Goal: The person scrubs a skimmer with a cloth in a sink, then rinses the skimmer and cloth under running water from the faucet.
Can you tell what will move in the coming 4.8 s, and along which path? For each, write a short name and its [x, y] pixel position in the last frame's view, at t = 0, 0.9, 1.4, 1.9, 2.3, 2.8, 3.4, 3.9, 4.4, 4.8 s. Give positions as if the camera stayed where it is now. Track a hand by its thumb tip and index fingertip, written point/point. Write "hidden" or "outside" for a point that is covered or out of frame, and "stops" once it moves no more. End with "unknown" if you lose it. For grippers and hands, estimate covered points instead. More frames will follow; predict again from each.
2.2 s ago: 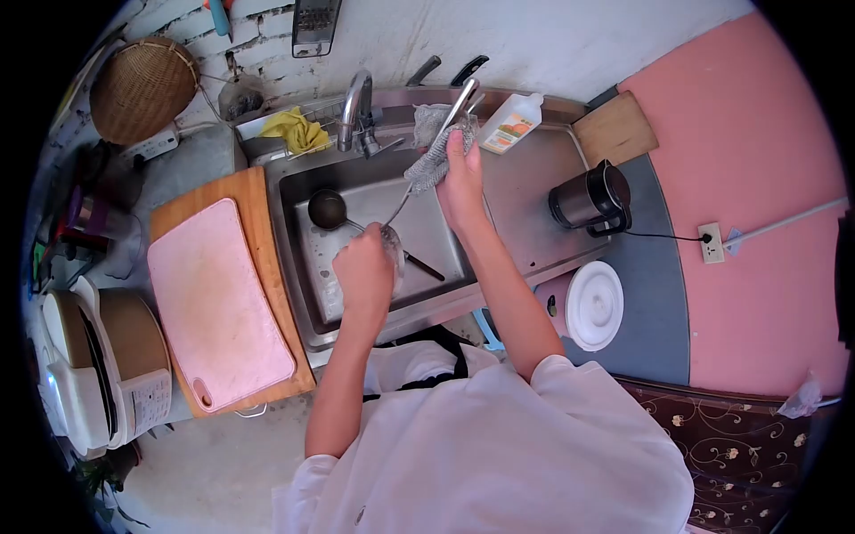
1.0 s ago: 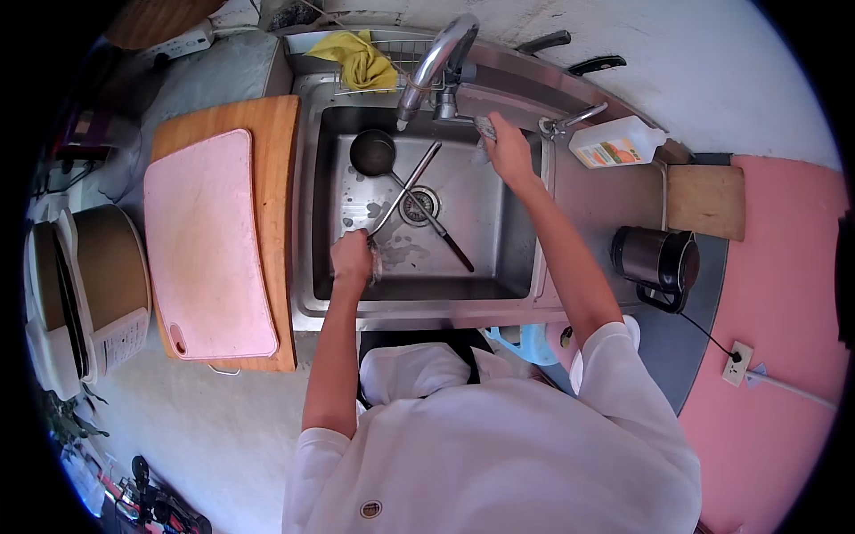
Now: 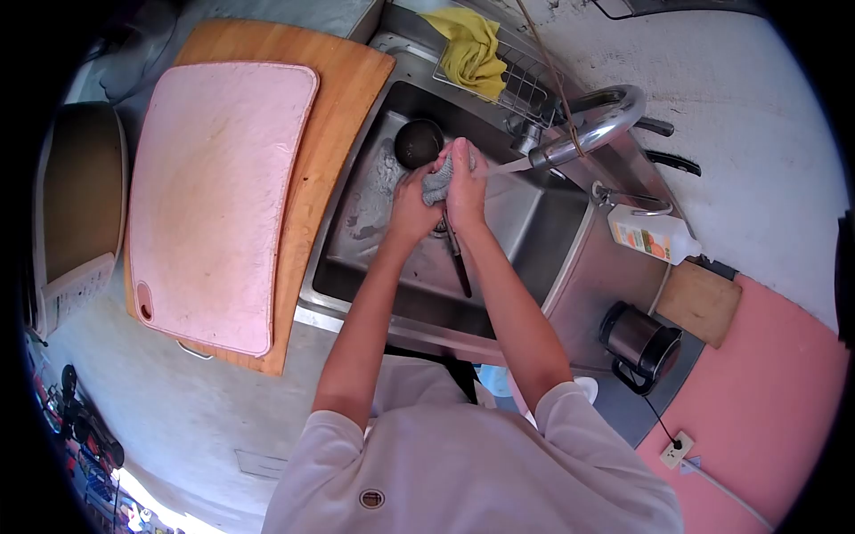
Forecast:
perforated steel skimmer: [411, 208] [400, 198] [395, 199] [396, 197] [390, 192] [400, 192] [403, 190] [406, 184] [397, 178] [403, 200]
grey scrubbing cloth: [438, 182] [454, 167] [466, 170] [462, 179] [457, 186] [462, 179] [462, 180] [448, 178] [445, 182] [459, 166]
left hand: [436, 187]/[436, 162] [453, 170]/[448, 166] [456, 184]/[449, 181] [457, 177]/[455, 172] [452, 176]/[451, 175] [440, 173]/[441, 173] [451, 184]/[450, 178] [441, 182]/[440, 173] [432, 177]/[431, 170] [458, 169]/[459, 154]
right hand: [460, 138]/[442, 154] [441, 160]/[450, 145] [449, 166]/[453, 166] [451, 168]/[452, 170] [456, 171]/[454, 162] [470, 184]/[469, 149] [470, 179]/[471, 180] [468, 177]/[469, 177] [466, 181]/[458, 176] [465, 158]/[458, 156]

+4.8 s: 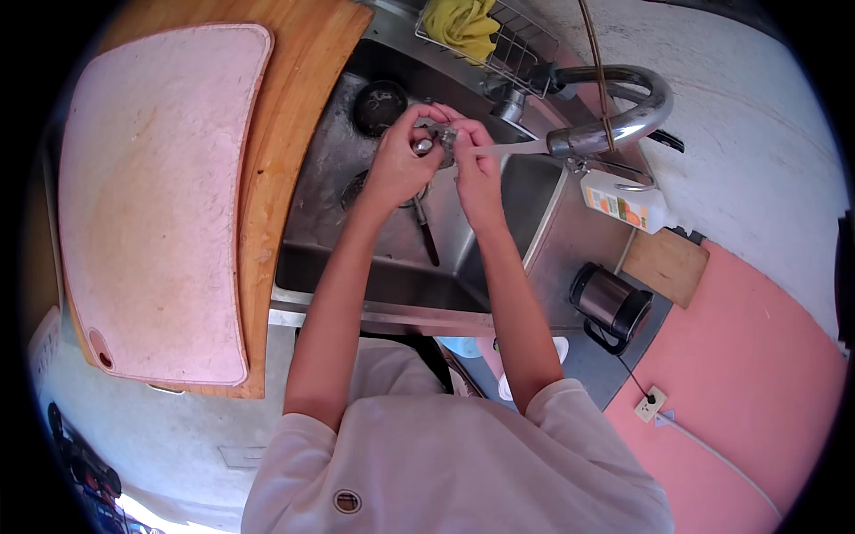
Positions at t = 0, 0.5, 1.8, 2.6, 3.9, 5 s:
perforated steel skimmer: [377, 179] [362, 184] [378, 157] [445, 150] [400, 149] [394, 197]
grey scrubbing cloth: [444, 139] [428, 132] [438, 132] [434, 122] [456, 205] [456, 205]
left hand: [440, 142]/[442, 124] [437, 146]/[434, 119] [450, 139]/[452, 109] [466, 140]/[475, 102] [379, 170]/[377, 157] [349, 148]/[338, 149]
right hand: [453, 131]/[443, 128] [421, 156]/[420, 141] [433, 146]/[432, 143] [491, 114]/[484, 120] [390, 123]/[386, 122] [397, 137]/[386, 109]

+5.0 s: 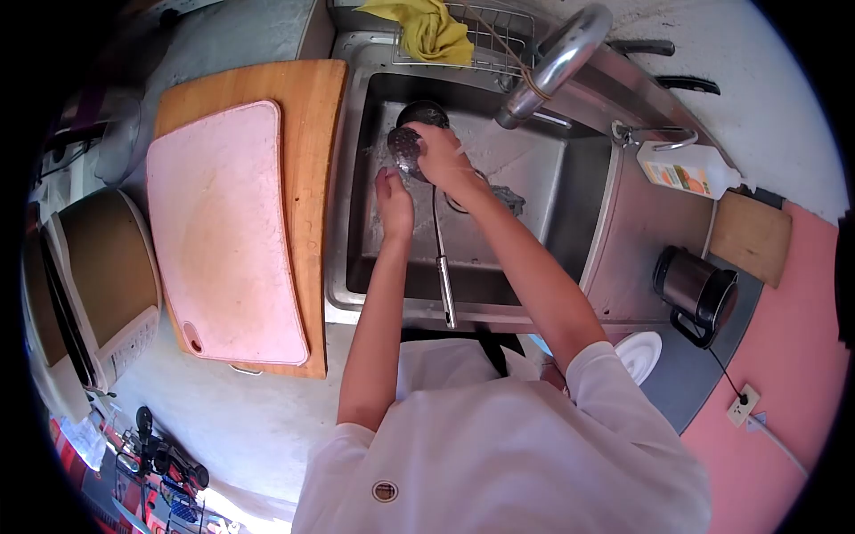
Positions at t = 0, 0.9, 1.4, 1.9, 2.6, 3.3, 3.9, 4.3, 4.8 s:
perforated steel skimmer: [434, 203] [421, 139] [463, 162] [449, 160] [423, 145] [428, 199] [397, 167] [409, 159] [418, 170]
left hand: [389, 168]/[386, 169] [397, 124]/[428, 123] [438, 134]/[448, 137] [468, 150]/[464, 125] [384, 111]/[381, 122] [372, 241]/[381, 232] [421, 167]/[424, 155] [430, 153]/[447, 146] [419, 160]/[419, 157]
right hand: [423, 150]/[408, 128] [430, 117]/[432, 112] [492, 120]/[478, 142] [479, 117]/[458, 141] [442, 133]/[441, 154] [491, 138]/[498, 129] [464, 106]/[461, 138] [504, 125]/[501, 157] [426, 115]/[433, 141]

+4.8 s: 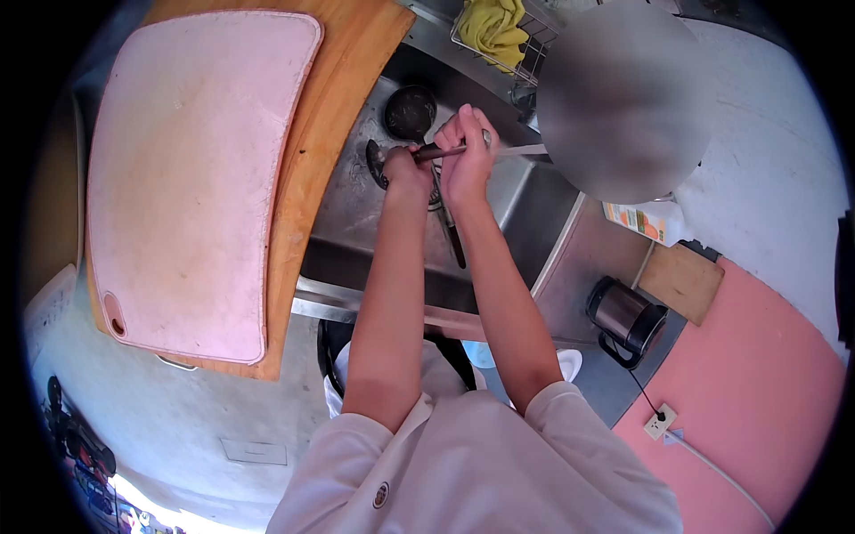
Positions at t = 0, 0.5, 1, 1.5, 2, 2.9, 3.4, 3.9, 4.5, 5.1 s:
perforated steel skimmer: [415, 156] [424, 157] [435, 163] [449, 165] [466, 196] [534, 278] [548, 303] [547, 333] [625, 376] [638, 373]
left hand: [404, 145]/[407, 142] [414, 138]/[415, 140] [441, 157]/[447, 155] [452, 142]/[462, 144] [456, 152]/[461, 187] [491, 201]/[481, 202] [458, 231]/[438, 187] [526, 262]/[523, 250] [654, 357]/[631, 347] [671, 378]/[651, 370]
right hand: [468, 105]/[464, 133] [485, 126]/[488, 153] [600, 248]/[539, 230] [557, 144]/[547, 139] [486, 262]/[470, 276] [565, 337]/[565, 351] [562, 359]/[552, 356] [562, 378]/[547, 405] [606, 408]/[577, 428] [666, 330]/[673, 305]

